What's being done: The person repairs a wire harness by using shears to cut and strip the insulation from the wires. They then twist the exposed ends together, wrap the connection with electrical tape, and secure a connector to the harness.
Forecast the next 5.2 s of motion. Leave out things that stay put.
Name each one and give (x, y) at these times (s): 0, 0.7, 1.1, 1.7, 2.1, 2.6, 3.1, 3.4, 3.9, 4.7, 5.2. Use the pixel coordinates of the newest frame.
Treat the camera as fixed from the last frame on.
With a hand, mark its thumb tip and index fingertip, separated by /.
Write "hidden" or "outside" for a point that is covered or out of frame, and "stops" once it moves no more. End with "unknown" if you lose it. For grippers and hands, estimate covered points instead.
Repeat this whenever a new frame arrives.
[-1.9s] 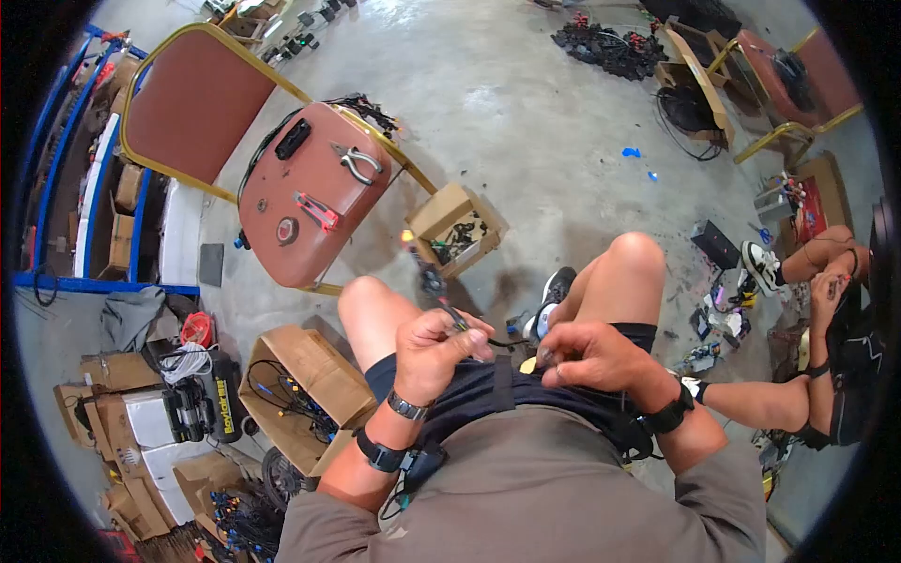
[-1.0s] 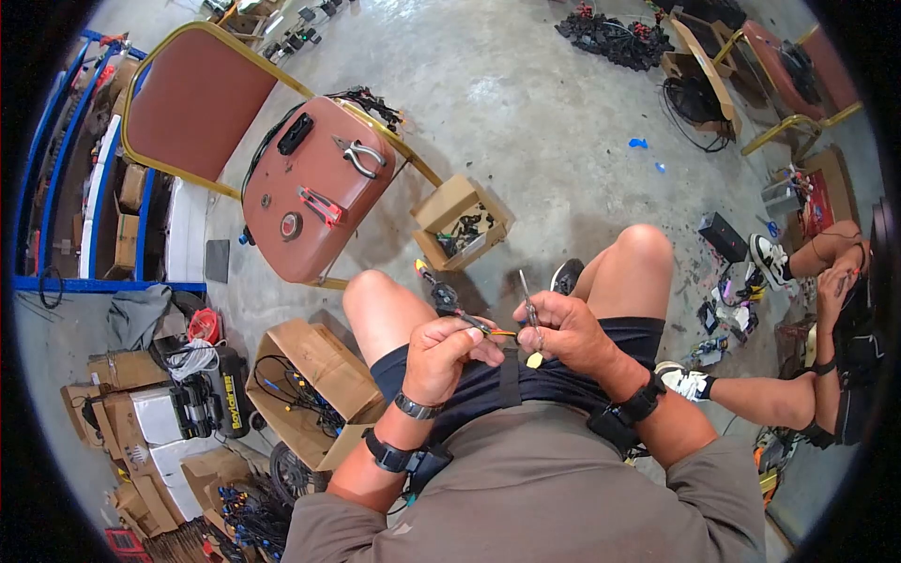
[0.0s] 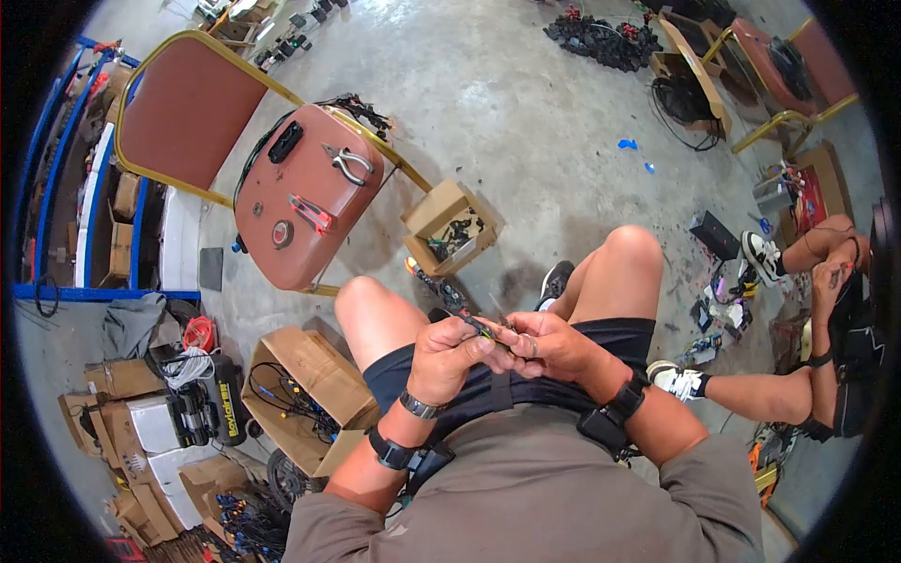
black wire harness with yellow and blue connectors: (474, 324) (473, 322) (473, 324) (472, 324) (474, 327) (495, 344) (492, 335) (489, 324) (457, 184) (452, 191) (446, 205)
small silver scissors: (511, 334) (517, 364) (516, 365) (514, 363) (514, 366) (536, 376) (538, 363) (522, 350) (494, 153) (467, 190) (461, 201)
left hand: (489, 343)/(498, 334) (487, 342)/(485, 339) (491, 344)/(495, 333) (491, 343)/(495, 336) (496, 348)/(492, 350) (505, 365)/(506, 361) (503, 364)/(506, 353) (489, 343)/(495, 337) (456, 190)/(464, 189) (439, 189)/(447, 191) (445, 215)/(453, 221)
right hand: (517, 335)/(498, 338) (524, 401)/(509, 385) (522, 399)/(509, 385) (520, 399)/(507, 383) (524, 399)/(506, 382) (549, 408)/(541, 401) (555, 391)/(545, 387) (532, 383)/(532, 364) (484, 167)/(484, 160) (466, 206)/(462, 189) (455, 219)/(451, 203)

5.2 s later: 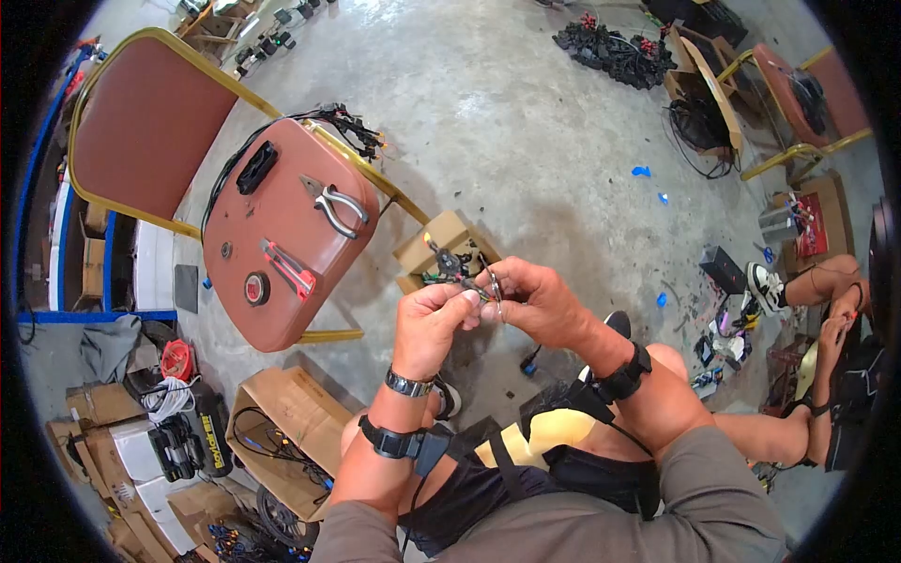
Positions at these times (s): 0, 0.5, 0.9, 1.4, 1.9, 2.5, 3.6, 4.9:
small silver scissors: (494, 284) (495, 289) (492, 288) (495, 287) (486, 299) (506, 262) (490, 282) (486, 289)
left hand: (470, 296)/(479, 304) (443, 285)/(449, 286) (443, 275)/(438, 271) (446, 283)/(451, 274) (475, 287)/(476, 279) (467, 283)/(466, 261) (455, 276)/(451, 265) (458, 286)/(457, 284)
right hand: (486, 310)/(480, 287) (487, 312)/(487, 289) (488, 315)/(486, 291) (492, 315)/(487, 296) (494, 317)/(480, 290) (505, 288)/(494, 264) (492, 313)/(476, 295) (487, 322)/(473, 304)

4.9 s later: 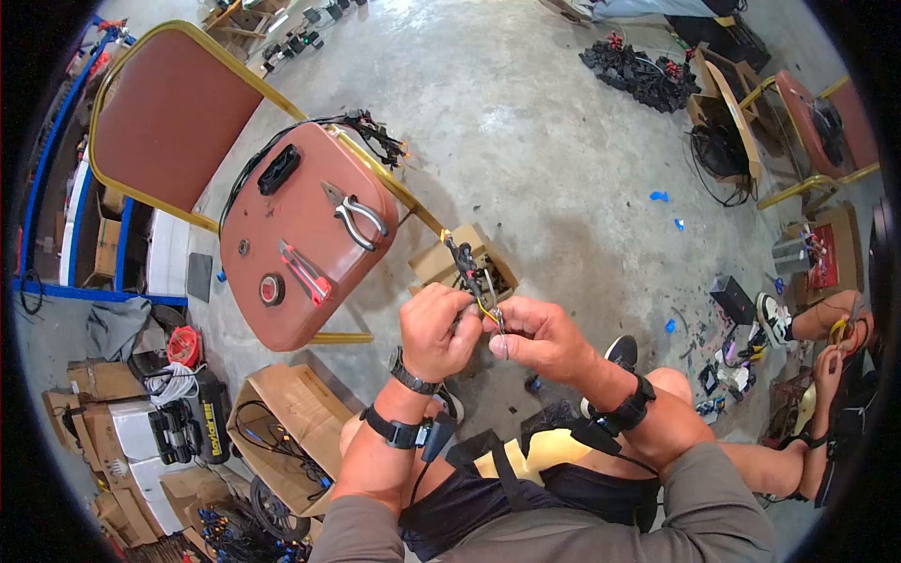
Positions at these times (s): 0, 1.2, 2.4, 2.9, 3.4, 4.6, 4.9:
black wire harness with yellow and blue connectors: (477, 294) (454, 282) (455, 283) (460, 283) (464, 286) (462, 296) (462, 300)
small silver scissors: (497, 312) (516, 277) (492, 314) (497, 314) (502, 316) (498, 324) (498, 330)
left hand: (470, 307)/(469, 306) (446, 283)/(461, 269) (448, 283)/(464, 269) (455, 287)/(470, 270) (478, 301)/(479, 277) (488, 317)/(483, 311) (485, 318)/(483, 320)
right hand: (496, 344)/(484, 325) (509, 301)/(506, 265) (506, 342)/(495, 320) (512, 335)/(498, 317) (518, 333)/(498, 323) (518, 347)/(499, 342) (514, 355)/(497, 344)

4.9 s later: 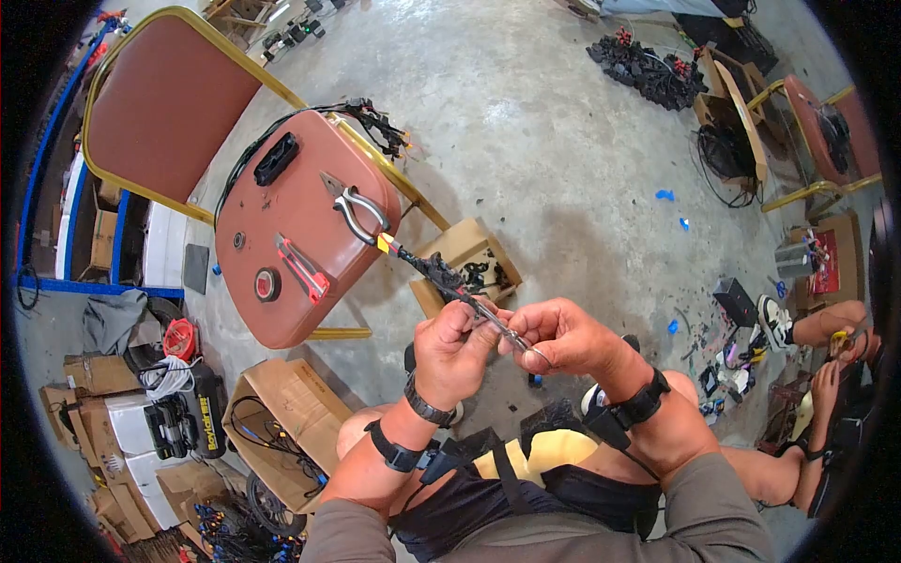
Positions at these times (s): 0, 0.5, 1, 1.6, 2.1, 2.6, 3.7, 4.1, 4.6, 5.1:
small silver scissors: (508, 334) (515, 347) (511, 333) (507, 335) (507, 338) (512, 345) (527, 290) (509, 299) (499, 318) (504, 325)
left hand: (494, 321)/(491, 323) (495, 333)/(498, 324) (486, 324)/(481, 310) (486, 325)/(485, 304) (491, 326)/(486, 321) (493, 331)/(489, 320) (480, 316)/(487, 300) (465, 304)/(467, 299) (465, 300)/(466, 294) (465, 298)/(473, 298)
right hand: (526, 362)/(506, 348) (530, 379)/(515, 367) (531, 363)/(516, 354) (526, 365)/(503, 352) (524, 367)/(501, 353) (524, 376)/(510, 366) (513, 311)/(513, 299) (503, 327)/(501, 307) (489, 346)/(482, 327) (494, 350)/(484, 331)

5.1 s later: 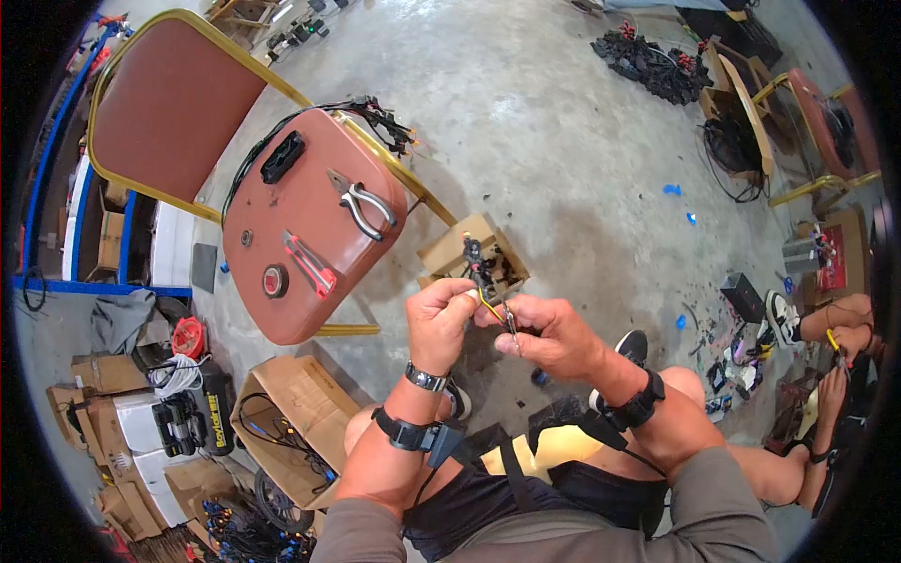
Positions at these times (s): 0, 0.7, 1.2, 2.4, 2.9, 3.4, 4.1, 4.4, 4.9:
black wire harness with yellow and blue connectors: (481, 294) (476, 295) (482, 290) (462, 278) (465, 278) (505, 265) (452, 270) (466, 249) (482, 228)
small silver scissors: (510, 318) (503, 315) (510, 300) (521, 291) (519, 290) (515, 290) (509, 289) (519, 286) (521, 265)
left hand: (471, 292)/(479, 291) (464, 294)/(475, 296) (472, 293)/(482, 287) (462, 285)/(471, 277) (468, 287)/(477, 279) (462, 300)/(480, 280) (442, 277)/(469, 264) (454, 252)/(476, 242) (476, 235)/(494, 228)
right hand: (500, 344)/(490, 325) (500, 338)/(498, 321) (503, 332)/(498, 319) (513, 314)/(509, 297) (513, 313)/(509, 297) (515, 280)/(511, 262) (517, 309)/(503, 284) (525, 307)/(515, 292) (540, 283)/(513, 280)

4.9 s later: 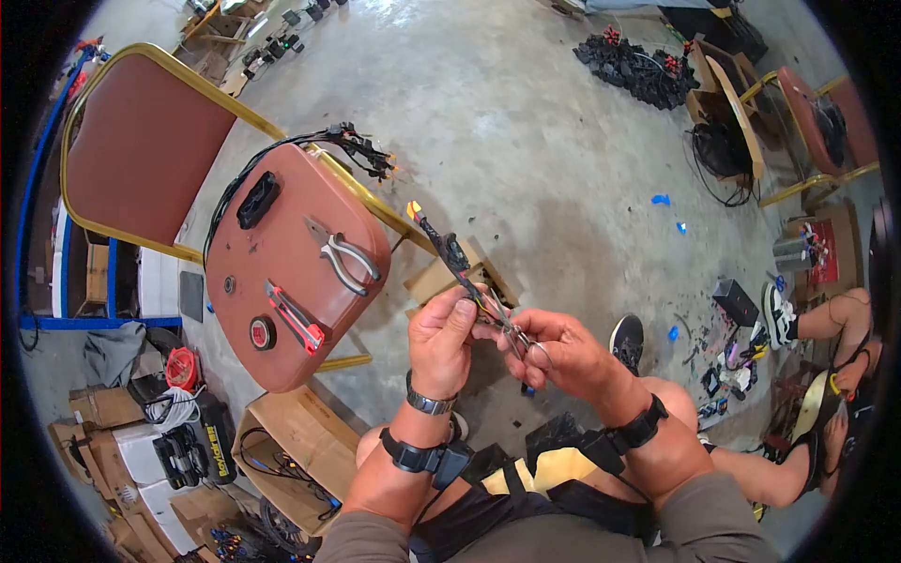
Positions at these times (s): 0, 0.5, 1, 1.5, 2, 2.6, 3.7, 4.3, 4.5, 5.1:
black wire harness with yellow and blue connectors: (470, 290) (470, 300) (467, 304) (461, 316) (467, 311) (467, 315) (474, 322) (457, 319) (459, 325) (460, 329)
small silver scissors: (512, 331) (506, 341) (508, 344) (503, 352) (507, 348) (505, 352) (511, 354) (524, 311) (524, 311) (516, 353)
left hand: (464, 299)/(482, 288) (464, 308)/(483, 296) (479, 330)/(489, 317) (467, 333)/(478, 311) (485, 335)/(489, 310) (490, 338)/(491, 322) (472, 334)/(485, 319) (455, 323)/(467, 313) (455, 337)/(463, 336) (448, 334)/(453, 326)
right hand: (532, 352)/(504, 343) (524, 362)/(501, 353) (531, 366)/(508, 357) (525, 376)/(498, 360) (528, 367)/(500, 352) (525, 375)/(499, 360) (526, 377)/(510, 358) (509, 338)/(505, 317) (515, 340)/(508, 320) (501, 391)/(491, 339)

